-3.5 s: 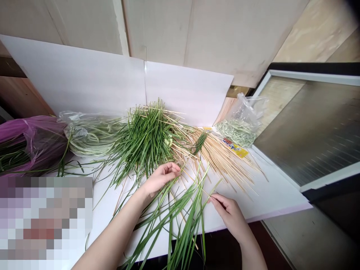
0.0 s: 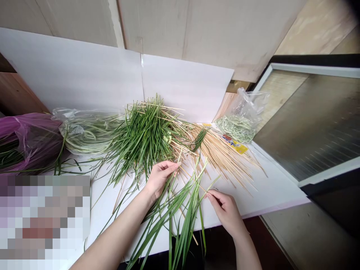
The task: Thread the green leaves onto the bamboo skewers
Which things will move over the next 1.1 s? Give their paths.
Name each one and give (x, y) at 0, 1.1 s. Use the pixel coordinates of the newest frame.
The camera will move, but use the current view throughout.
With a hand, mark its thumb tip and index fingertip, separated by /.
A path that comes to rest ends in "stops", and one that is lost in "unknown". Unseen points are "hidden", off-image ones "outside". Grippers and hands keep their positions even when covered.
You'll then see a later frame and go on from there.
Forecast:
bamboo skewer threaded with green leaves: (192, 187) (149, 89)
single green chive leaf: (174, 171) outside
left hand: (180, 165)/(178, 168) outside/(19, 53)
right hand: (207, 193)/(209, 205) (194, 97)/(186, 106)

